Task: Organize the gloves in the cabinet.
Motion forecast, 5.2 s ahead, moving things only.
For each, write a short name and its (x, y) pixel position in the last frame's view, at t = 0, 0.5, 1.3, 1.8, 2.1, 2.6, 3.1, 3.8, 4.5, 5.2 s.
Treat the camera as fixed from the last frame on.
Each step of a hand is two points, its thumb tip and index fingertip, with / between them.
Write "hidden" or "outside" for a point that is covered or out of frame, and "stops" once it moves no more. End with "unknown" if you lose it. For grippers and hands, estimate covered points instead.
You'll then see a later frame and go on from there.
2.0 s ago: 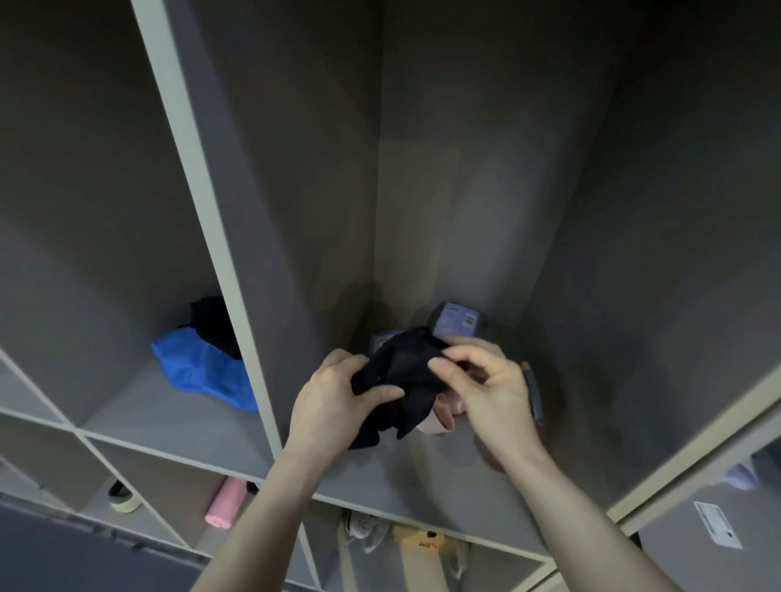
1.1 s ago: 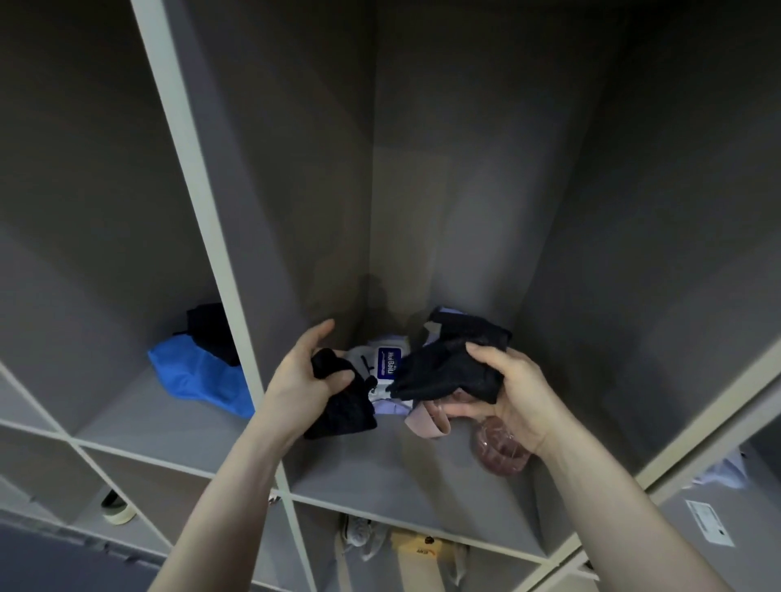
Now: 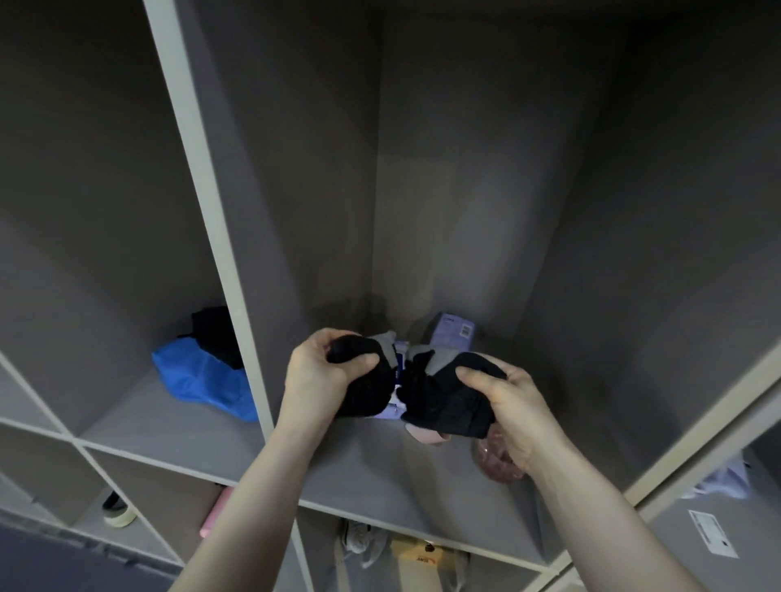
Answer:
black and gray fingerless glove: (364, 375) (415, 385) (433, 406) (468, 445) (491, 497) (673, 578) outside (669, 539) (658, 545) (653, 545)
black and gray fingerless glove: (447, 391) (438, 392) (445, 421) (525, 456) hidden hidden hidden hidden hidden hidden
left hand: (373, 359)/(363, 341) (425, 362)/(413, 335) (446, 378)/(451, 358) (426, 414)/(455, 426) (481, 467)/(482, 445) outside/(663, 514) outside (642, 533)/(636, 498) (622, 563)/(620, 518) outside
right hand: (455, 372)/(451, 361) (423, 375)/(417, 355) (433, 375)/(430, 361) (497, 464)/(484, 428) (526, 496)/(507, 484) (711, 575)/(692, 566) outside (712, 572)/(681, 504) (677, 588)/(644, 551) outside

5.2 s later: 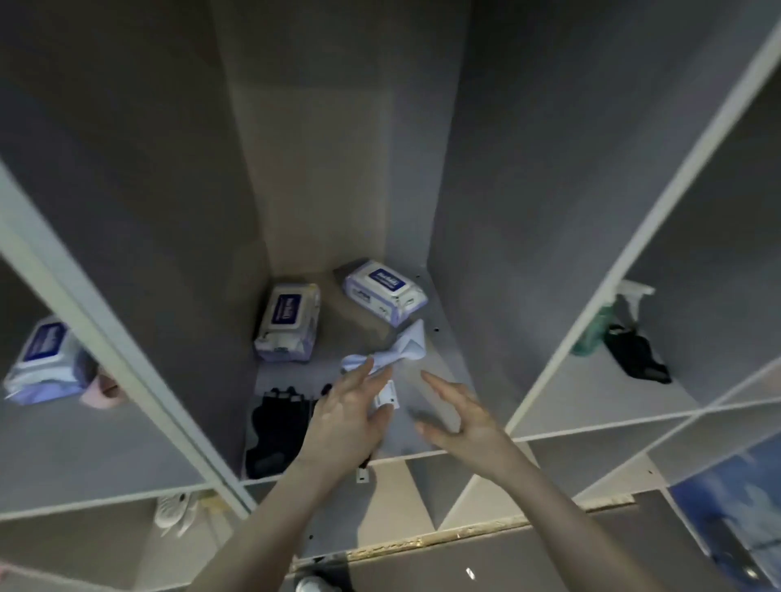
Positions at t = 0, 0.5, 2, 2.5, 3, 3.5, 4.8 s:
black and gray fingerless glove: (636, 354) (636, 354) (631, 350) (657, 339) (636, 337) (629, 337) (683, 316)
black and gray fingerless glove: hidden hidden (528, 345) (528, 345) (528, 345) (512, 354) (716, 266)
left hand: (388, 401)/(393, 359) (622, 436)/(636, 400) (636, 347)/(637, 366) (677, 316)/(645, 307) (597, 323)/(586, 315) (516, 371)/(512, 361) (704, 280)/(707, 272)
right hand: (420, 427)/(421, 375) (639, 451)/(656, 400) (697, 345)/(667, 339) (683, 333)/(657, 321) (665, 320)/(635, 318) (655, 315)/(628, 317) (709, 292)/(711, 283)

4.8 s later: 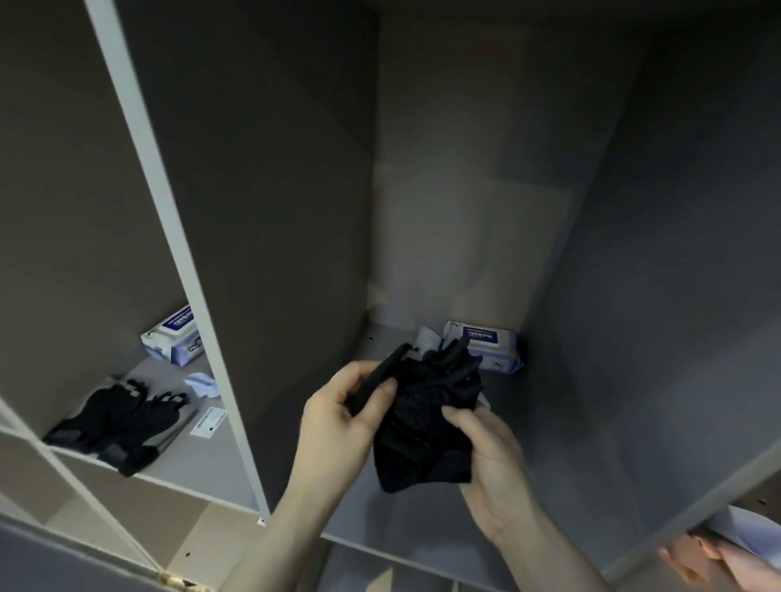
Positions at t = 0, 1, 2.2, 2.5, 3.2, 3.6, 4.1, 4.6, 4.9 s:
black and gray fingerless glove: (427, 433) (433, 477) (432, 406) (408, 407) hidden hidden hidden hidden hidden
black and gray fingerless glove: (397, 370) (409, 394) (353, 409) (391, 395) (390, 435) (372, 459) (212, 462) (89, 475) (118, 457)
left hand: (397, 385)/(400, 377) (404, 390)/(397, 395) (334, 363)/(329, 395) (392, 381)/(414, 380) (352, 368)/(396, 387) (345, 409)/(364, 409) (189, 447)/(185, 369) (33, 513)/(64, 416) (61, 483)/(76, 416)
right hand: (439, 408)/(425, 395) (410, 430)/(409, 410) (450, 398)/(430, 368) (389, 420)/(389, 376) (397, 415)/(433, 362) (407, 382)/(362, 393) (218, 413)/(229, 376) (130, 431)/(137, 410) (146, 432)/(199, 401)

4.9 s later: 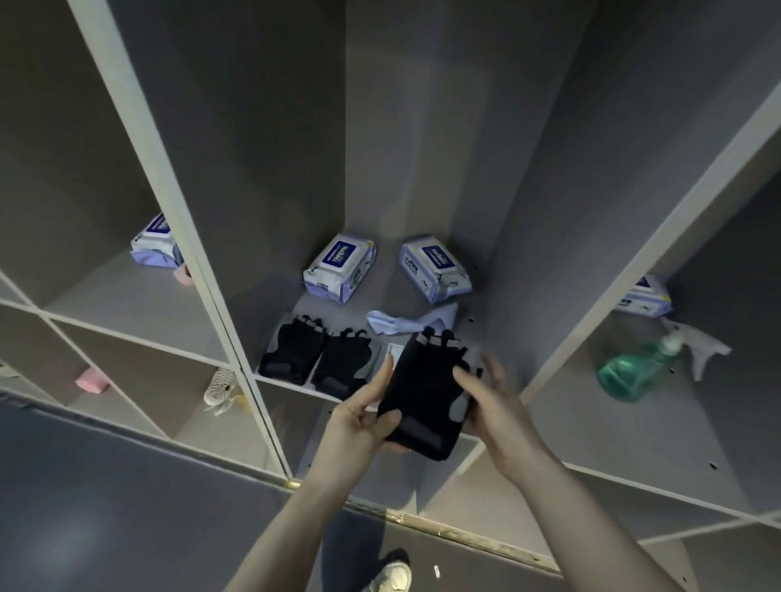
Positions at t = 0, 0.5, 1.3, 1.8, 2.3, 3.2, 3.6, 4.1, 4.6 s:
black and gray fingerless glove: (427, 393) (405, 368) (410, 372) (400, 376) (399, 377) (399, 377) hidden hidden hidden
left hand: (396, 416)/(394, 356) (382, 389)/(384, 354) (356, 390)/(351, 360) (353, 391)/(352, 359) (375, 368)/(375, 335) (743, 533)/(735, 495) outside outside outside
right hand: (449, 371)/(470, 342) (422, 386)/(415, 345) (403, 405)/(402, 376) (394, 412)/(389, 380) (407, 382)/(406, 354) outside/(759, 529) outside outside outside

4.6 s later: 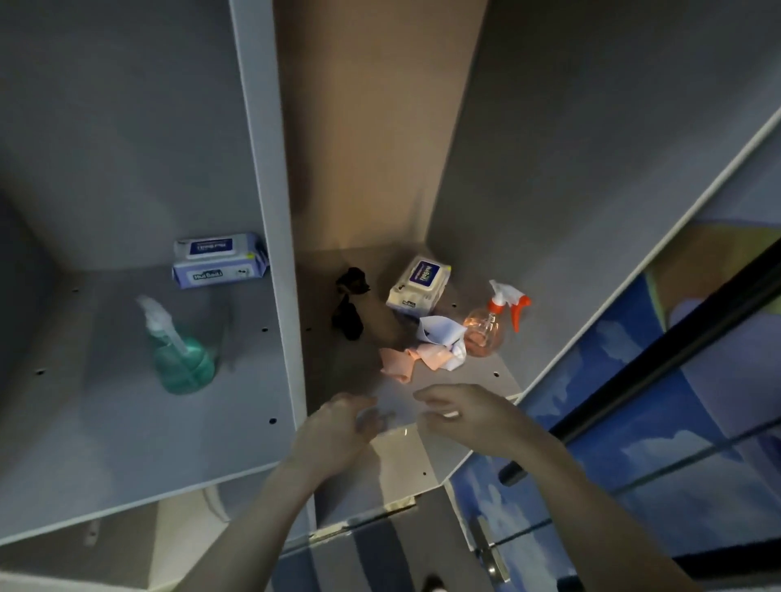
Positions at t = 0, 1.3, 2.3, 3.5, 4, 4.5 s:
black and gray fingerless glove: (347, 317) (354, 324) (391, 303) (402, 304) (419, 309) (415, 316)
left hand: (380, 417)/(378, 399) (347, 398)/(335, 363) (376, 308)/(396, 294) (390, 293)/(378, 287) (397, 291)/(391, 289) (406, 297)/(371, 266)
right hand: (420, 414)/(412, 393) (363, 351)/(351, 330) (416, 289)/(402, 291) (436, 275)/(455, 283) (434, 282)/(420, 251) (431, 276)/(402, 282)

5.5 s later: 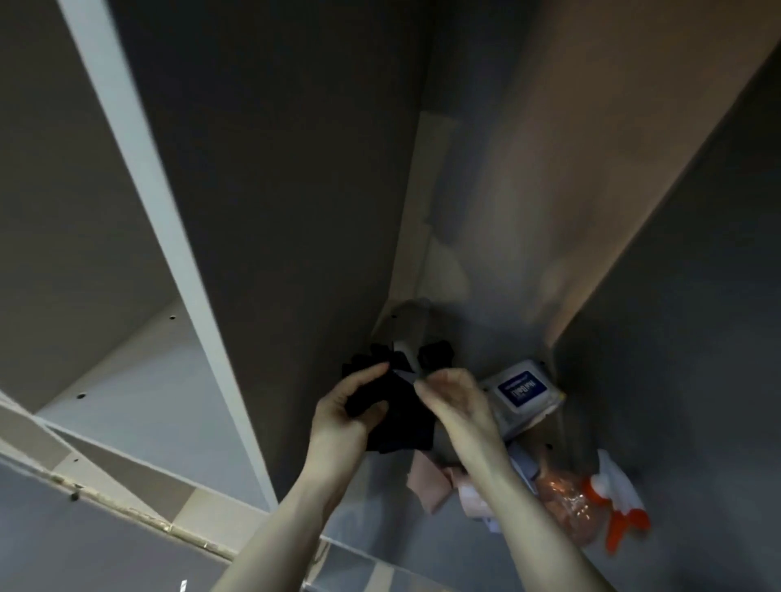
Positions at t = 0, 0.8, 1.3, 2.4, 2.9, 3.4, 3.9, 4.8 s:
black and gray fingerless glove: (393, 405) (366, 417) (404, 413) outside outside outside outside outside
black and gray fingerless glove: (436, 355) (423, 345) (427, 359) (161, 521) outside outside outside outside
left hand: (383, 405)/(390, 364) (357, 411)/(370, 378) (416, 365)/(415, 366) (158, 546)/(159, 525) outside outside outside outside
right hand: (418, 385)/(427, 381) (423, 356)/(421, 347) (424, 386)/(438, 338) (225, 524)/(212, 473) outside outside outside outside

